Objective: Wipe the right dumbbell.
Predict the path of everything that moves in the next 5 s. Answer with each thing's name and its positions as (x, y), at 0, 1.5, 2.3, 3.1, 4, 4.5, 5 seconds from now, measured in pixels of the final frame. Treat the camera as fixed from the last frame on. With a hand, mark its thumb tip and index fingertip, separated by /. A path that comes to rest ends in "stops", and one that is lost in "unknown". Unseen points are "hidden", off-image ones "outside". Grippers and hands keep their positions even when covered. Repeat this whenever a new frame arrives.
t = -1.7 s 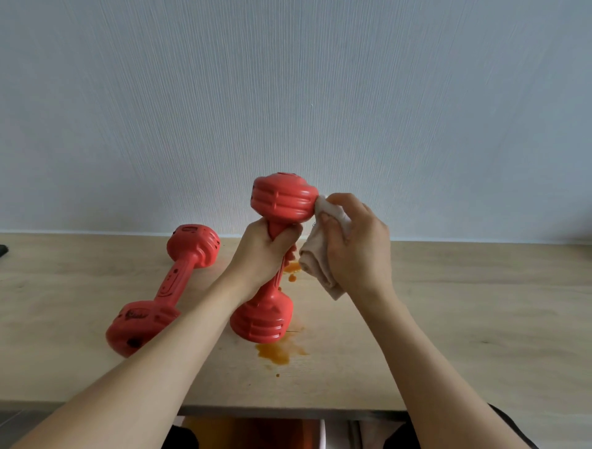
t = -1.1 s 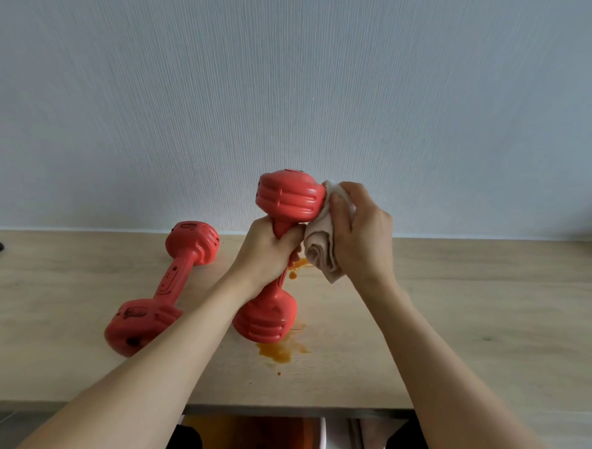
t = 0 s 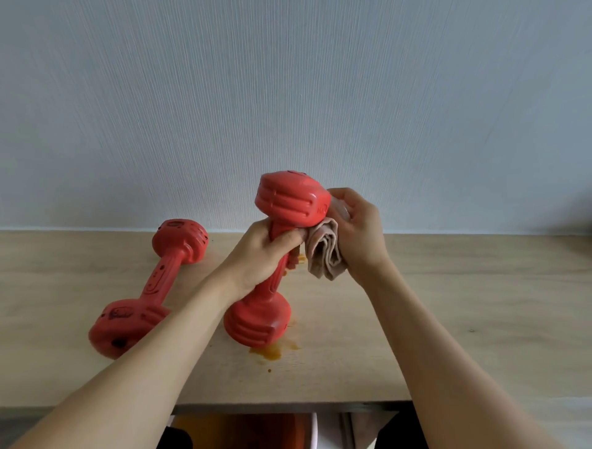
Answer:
red dumbbell: (276, 259) (257, 251) (264, 254) (261, 254) (260, 254) (259, 251) (264, 251)
folded white cloth: (328, 241) (305, 249) (312, 237) (306, 236) (318, 241) (305, 252) (300, 246)
left hand: (309, 232)/(307, 239) (274, 220)/(269, 224) (284, 226)/(280, 232) (281, 219)/(276, 224) (281, 222)/(277, 238) (278, 217)/(270, 222) (282, 217)/(274, 215)
right hand: (320, 197)/(316, 201) (311, 206)/(306, 210) (323, 199)/(319, 197) (314, 200)/(317, 198) (325, 202)/(312, 193) (307, 211)/(297, 211) (307, 211)/(297, 209)

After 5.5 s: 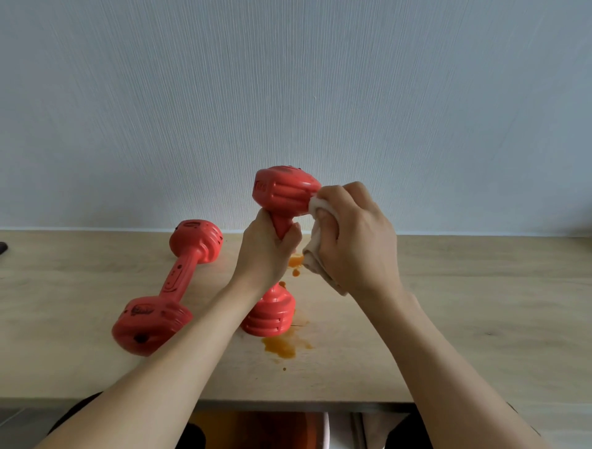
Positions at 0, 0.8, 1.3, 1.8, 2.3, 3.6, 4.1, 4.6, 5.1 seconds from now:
red dumbbell: (278, 252) (266, 250) (264, 251) (262, 254) (262, 254) (272, 258) (267, 257) (262, 255) (275, 260)
folded white cloth: (317, 244) (319, 247) (317, 244) (320, 237) (310, 229) (327, 229) (343, 230) (318, 240) (325, 226)
left hand: (293, 221)/(285, 220) (286, 219)/(286, 238) (288, 221)/(283, 246) (291, 217)/(286, 227) (286, 217)/(283, 231) (299, 227)/(294, 233) (299, 232)/(295, 233) (288, 224)/(283, 247) (304, 230)/(289, 220)
right hand: (325, 210)/(316, 206) (322, 209)/(314, 201) (322, 204)/(320, 199) (324, 200)/(321, 191) (313, 208)/(305, 201) (340, 185)/(342, 194) (355, 190)/(349, 197) (321, 201)/(317, 198) (326, 190)/(315, 189)

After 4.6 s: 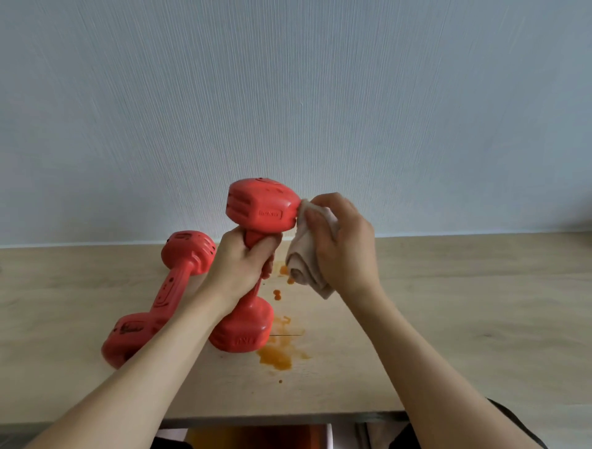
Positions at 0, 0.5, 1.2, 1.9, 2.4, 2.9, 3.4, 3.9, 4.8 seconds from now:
red dumbbell: (253, 266) (266, 270) (275, 273) (278, 271) (273, 269) (275, 274) (292, 281) (294, 285) (290, 276)
folded white cloth: (309, 248) (313, 235) (350, 243) (356, 242) (355, 247) (311, 220) (371, 258) (377, 252) (361, 240)
left hand: (278, 233)/(274, 257) (294, 239)/(279, 228) (303, 245)/(291, 229) (307, 244)/(297, 235) (300, 238)/(291, 241) (305, 248)/(290, 245) (336, 261)/(321, 234) (341, 280)/(326, 242) (334, 261)/(318, 226)
right hand: (310, 209)/(306, 206) (313, 198)/(301, 198) (343, 189)/(334, 204) (350, 197)/(337, 208) (340, 197)/(332, 205) (302, 184)/(284, 176) (338, 206)/(337, 222) (342, 217)/(340, 239) (332, 203)/(317, 223)

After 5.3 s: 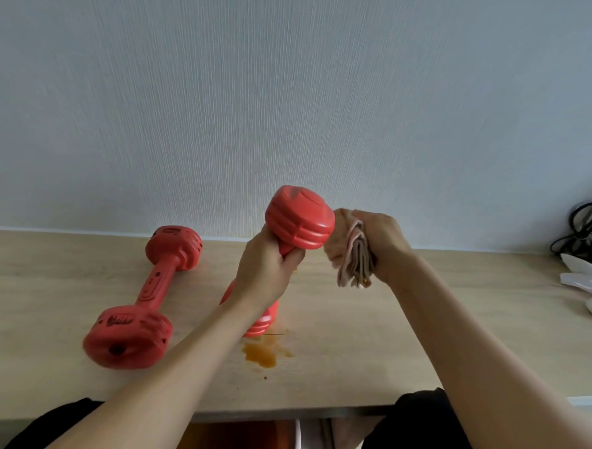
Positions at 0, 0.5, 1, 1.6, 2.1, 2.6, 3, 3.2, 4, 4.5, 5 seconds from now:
red dumbbell: (275, 263) (259, 254) (260, 256) (262, 257) (262, 261) (262, 262) (264, 261) (260, 258) (264, 264) (266, 266) (261, 268)
folded white cloth: (350, 247) (285, 199) (289, 199) (298, 206) (306, 214) (303, 212) (309, 217) (302, 215) (289, 206) (307, 225) (294, 214)
left hand: (302, 243)/(289, 252) (287, 237)/(275, 218) (284, 246)/(276, 224) (291, 250)/(279, 220) (283, 268)/(289, 228) (282, 269)/(288, 236) (289, 262)/(289, 235) (286, 253)/(261, 228) (283, 258)/(281, 238) (289, 268)/(289, 242) (283, 261)/(276, 240)
right hand: (347, 218)/(332, 231) (284, 194)/(286, 159) (261, 221)/(302, 171) (269, 223)/(304, 176) (277, 229)/(298, 174) (272, 232)/(296, 177) (276, 234)/(297, 179) (266, 232)/(295, 180) (257, 229)/(288, 168) (275, 236)/(298, 183) (258, 234)/(284, 173)

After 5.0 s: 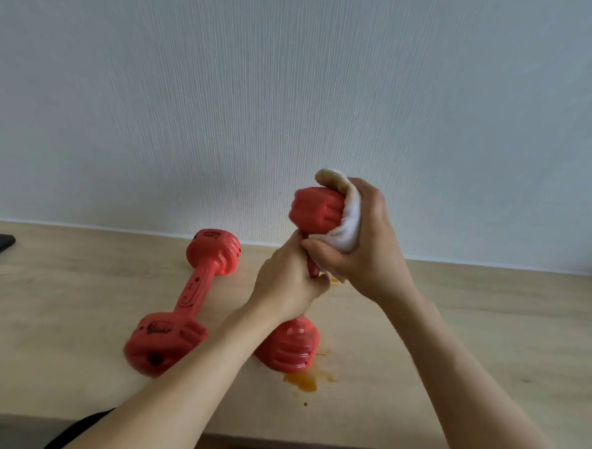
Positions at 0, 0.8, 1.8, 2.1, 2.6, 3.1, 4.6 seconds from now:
red dumbbell: (303, 280) (314, 282) (314, 282) (301, 280) (233, 231) (251, 234) (285, 249)
folded white cloth: (344, 224) (370, 243) (367, 241) (359, 248) (292, 314) (334, 310) (365, 292)
left hand: (327, 273)/(321, 250) (334, 290)/(342, 264) (346, 293)/(347, 253) (333, 290)/(326, 261) (244, 179)/(236, 199) (262, 180)/(252, 199) (296, 207)/(290, 227)
right hand: (304, 244)/(334, 178) (331, 265)/(344, 199) (343, 260)/(340, 209) (334, 249)/(337, 231) (271, 301)/(271, 247) (326, 240)/(254, 280) (374, 233)/(352, 247)

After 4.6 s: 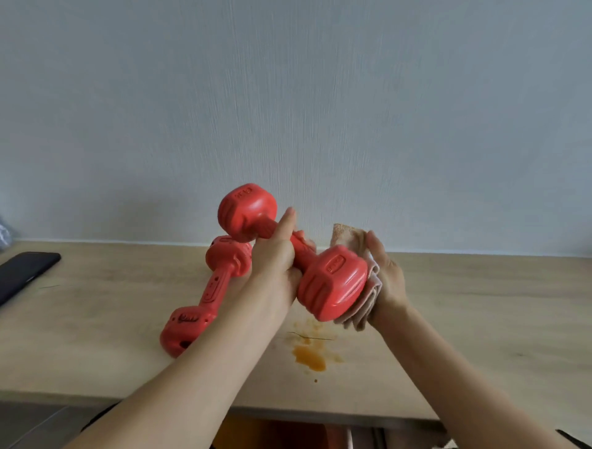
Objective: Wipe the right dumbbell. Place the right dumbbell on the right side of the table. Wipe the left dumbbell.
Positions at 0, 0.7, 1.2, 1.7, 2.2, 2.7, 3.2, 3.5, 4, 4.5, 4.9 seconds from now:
red dumbbell: (290, 246) (487, 270) (519, 282) stops
red dumbbell with dark stains: (214, 290) (214, 290) (214, 290) (214, 290) (214, 290) (214, 290) (222, 287) (238, 287) (298, 293) stops
folded white cloth: (363, 280) (585, 282) outside outside (581, 289) (374, 277) (323, 285) (327, 289) (315, 289) (301, 315) (304, 301)
left hand: (298, 210)/(293, 227) (507, 250)/(501, 252) (531, 267)/(536, 272) (538, 291)/(520, 274) (510, 274)/(481, 269) (311, 248)/(308, 240) (230, 335)/(207, 316) (244, 341)/(223, 314) (272, 356)/(270, 300) (275, 354)/(268, 304) (278, 354)/(267, 305)
right hand: (367, 227)/(349, 241) outside/(587, 244) outside outside outside (376, 233)/(361, 256) (325, 243)/(306, 260) (326, 248)/(313, 257) (297, 274)/(286, 269) (292, 305)/(267, 303) (298, 292)/(276, 288)

